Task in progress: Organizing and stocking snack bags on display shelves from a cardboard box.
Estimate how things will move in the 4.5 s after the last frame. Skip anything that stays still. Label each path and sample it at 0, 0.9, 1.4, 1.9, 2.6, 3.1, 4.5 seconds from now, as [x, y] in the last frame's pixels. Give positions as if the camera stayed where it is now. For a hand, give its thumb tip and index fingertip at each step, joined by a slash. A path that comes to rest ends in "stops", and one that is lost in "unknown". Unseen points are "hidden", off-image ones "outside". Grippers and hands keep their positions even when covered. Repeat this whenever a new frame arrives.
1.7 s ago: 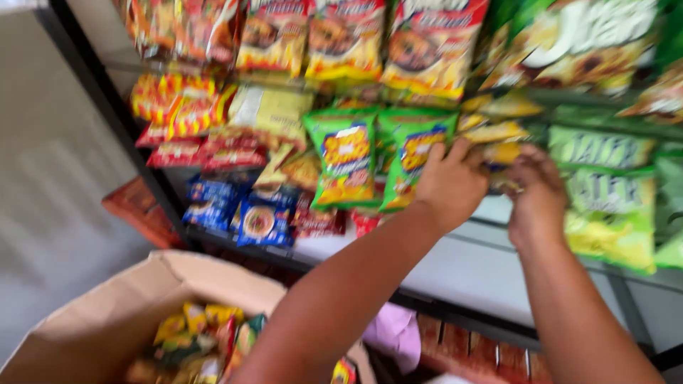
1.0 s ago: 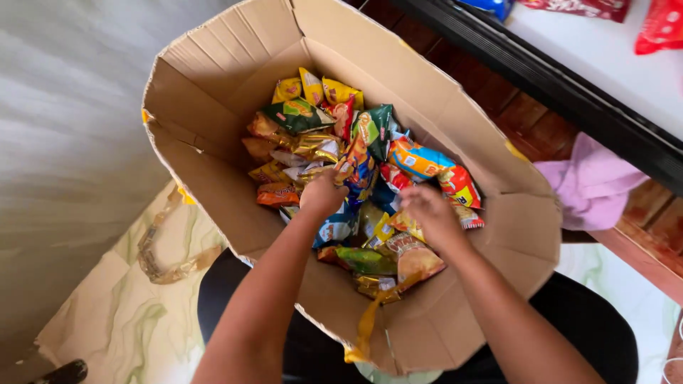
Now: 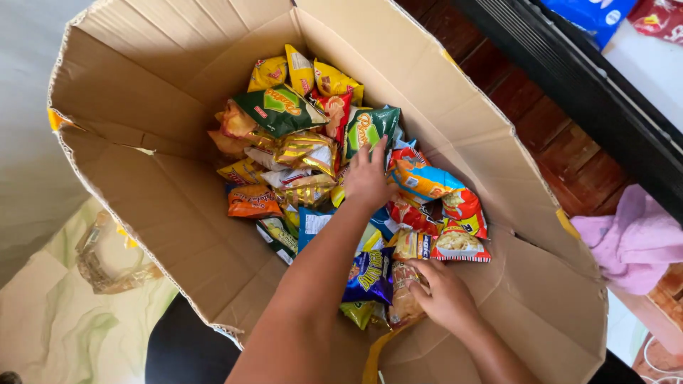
dark green Piattos bag: [280, 109] [292, 100] [393, 237] [435, 241] [451, 232] [523, 337] hidden
dark green Piattos bag: [369, 130] [369, 130] [369, 130] [369, 130] [372, 171] [389, 272] hidden
orange and light blue snack bag: [425, 178] [420, 258] [414, 266] [408, 274] stops
left hand: [395, 188]/[383, 144] [301, 124]/[307, 82] [391, 223]/[411, 229] [425, 193]/[450, 175] [368, 187]/[374, 160] [376, 268]/[345, 247] unknown
right hand: [410, 284]/[410, 262] [423, 273]/[421, 257] [423, 254]/[468, 209] [455, 253]/[452, 238] [450, 248]/[454, 238] [484, 282]/[488, 275] unknown

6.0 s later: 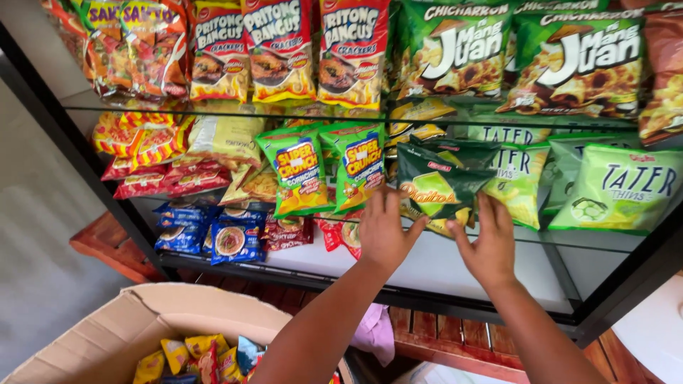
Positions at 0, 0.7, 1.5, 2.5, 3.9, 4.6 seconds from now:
dark green Piattos bag: [438, 190] [413, 196] hidden hidden [447, 210] [447, 210]
green Chicharron bag: [454, 51] [454, 51] [454, 51] [454, 51] [454, 51] [471, 20]
left hand: [425, 220]/[402, 194] [416, 221]/[394, 215] outside outside unknown
right hand: [448, 225]/[483, 193] [444, 225]/[481, 192] outside outside outside/[351, 367] [663, 104]/outside

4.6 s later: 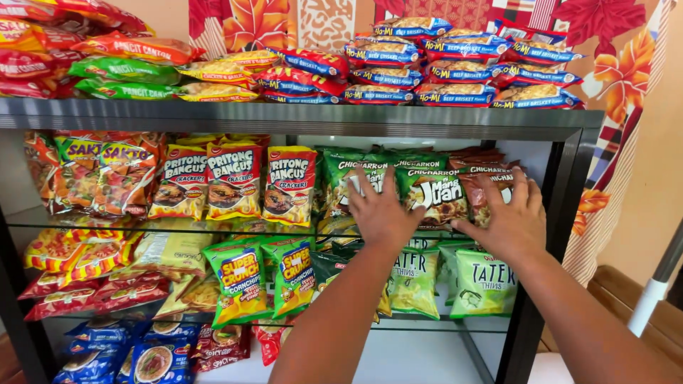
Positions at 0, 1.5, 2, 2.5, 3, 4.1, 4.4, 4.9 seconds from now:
green Chicharron bag: [355, 181] [362, 213] outside outside outside hidden hidden hidden
green and brown Chicharron bag pair: [461, 194] [472, 204] outside outside outside hidden hidden hidden
left hand: [424, 213]/[392, 169] [357, 246]/[347, 214] outside outside outside [298, 203]/[246, 163] [303, 200]/[248, 155] [295, 196]/[262, 168]
right hand: [456, 226]/[482, 177] [430, 238]/[462, 206] outside outside outside [373, 220]/[395, 172] [345, 207]/[374, 153] [336, 191]/[381, 146]

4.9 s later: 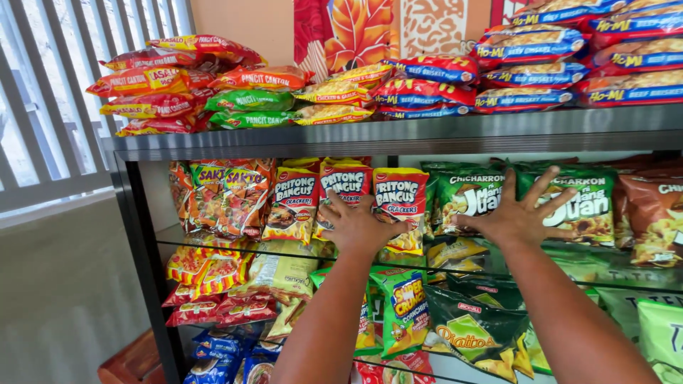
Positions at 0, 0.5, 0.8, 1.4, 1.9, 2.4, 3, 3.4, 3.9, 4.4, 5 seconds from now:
pair of Pritong Bangus bags: [372, 205] [371, 207] [382, 209] [363, 292] outside outside hidden hidden hidden hidden hidden
pair of green Chicharron bags: [523, 201] [517, 203] [516, 204] [507, 273] outside outside hidden hidden hidden hidden hidden
bunch of green and brown Chicharron bags: hidden hidden hidden hidden hidden hidden [620, 212] [620, 212] [620, 212] [626, 207] [642, 208]
left hand: [407, 229]/[369, 196] [402, 227]/[363, 196] [408, 240]/[377, 208] [392, 364]/[360, 287] outside outside outside [516, 307]/[513, 249] [506, 243]/[500, 175] [493, 226]/[487, 164] [484, 197]/[504, 171]
right hand: [453, 223]/[511, 169] [466, 233]/[498, 193] [464, 239]/[503, 201] [457, 330]/[496, 285] outside outside outside [574, 283]/[585, 236] [570, 223]/[609, 156] [558, 198]/[603, 154] [578, 195]/[620, 177]

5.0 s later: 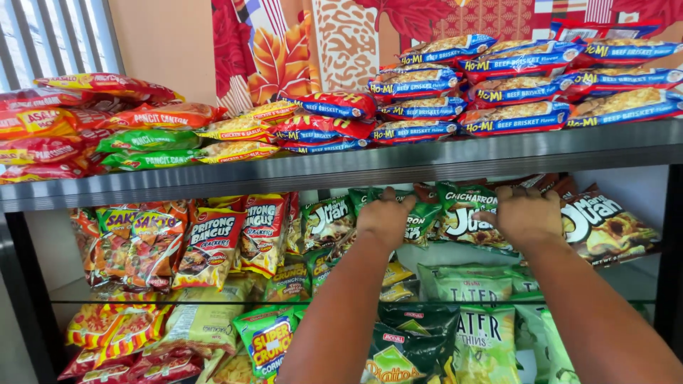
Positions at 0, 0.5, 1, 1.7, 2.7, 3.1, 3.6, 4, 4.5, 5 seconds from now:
green Chicharron bags: [393, 217] [386, 248] outside outside hidden hidden hidden hidden hidden hidden
bunch of green and brown Chicharron bags: [536, 222] [529, 233] [467, 369] outside hidden hidden hidden hidden hidden hidden
pair of green Chicharron bags: hidden [358, 218] [358, 218] [358, 218] [358, 218] [358, 218] [358, 218] [359, 214] [365, 219] [378, 246]
pair of brown Chicharron bags: hidden hidden [482, 208] [482, 208] [482, 208] [482, 208] [482, 208] [483, 200] [499, 205] [509, 234]
left hand: [394, 227]/[410, 200] [364, 275]/[393, 254] outside outside outside [369, 296]/[361, 258] [380, 211]/[350, 172] [381, 223]/[366, 178] [364, 217]/[374, 205] [371, 256]/[383, 245]
right hand: [475, 218]/[508, 198] [469, 253]/[504, 219] outside outside outside [459, 274]/[469, 245] [460, 207]/[494, 161] [454, 225]/[467, 171] [493, 218]/[480, 197] [507, 226]/[496, 209]

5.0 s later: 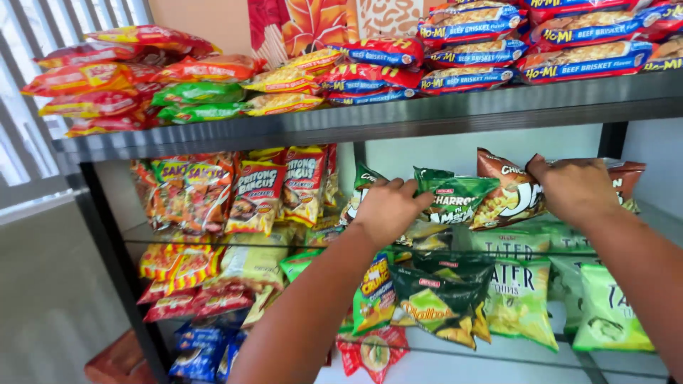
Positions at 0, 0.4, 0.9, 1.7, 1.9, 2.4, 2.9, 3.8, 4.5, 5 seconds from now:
pair of green Chicharron bags: [418, 198] [355, 307] outside outside outside outside outside outside outside hidden
pair of brown Chicharron bags: [553, 190] [514, 259] outside outside outside outside outside outside outside hidden
bunch of Pritong Bangus bags: [280, 191] [280, 191] [280, 191] [280, 191] [280, 191] [280, 191] [281, 177] [297, 188] [246, 374] outside
left hand: [412, 207]/[424, 198] [338, 314]/[350, 299] outside outside outside [246, 247]/[221, 211] [263, 207]/[227, 171] [271, 202]/[262, 179] outside/[179, 369] outside
right hand: [552, 182]/[541, 165] [527, 267]/[504, 241] outside outside outside [295, 215]/[325, 169] [295, 176]/[329, 141] [310, 187]/[336, 151] outside/[306, 290] outside

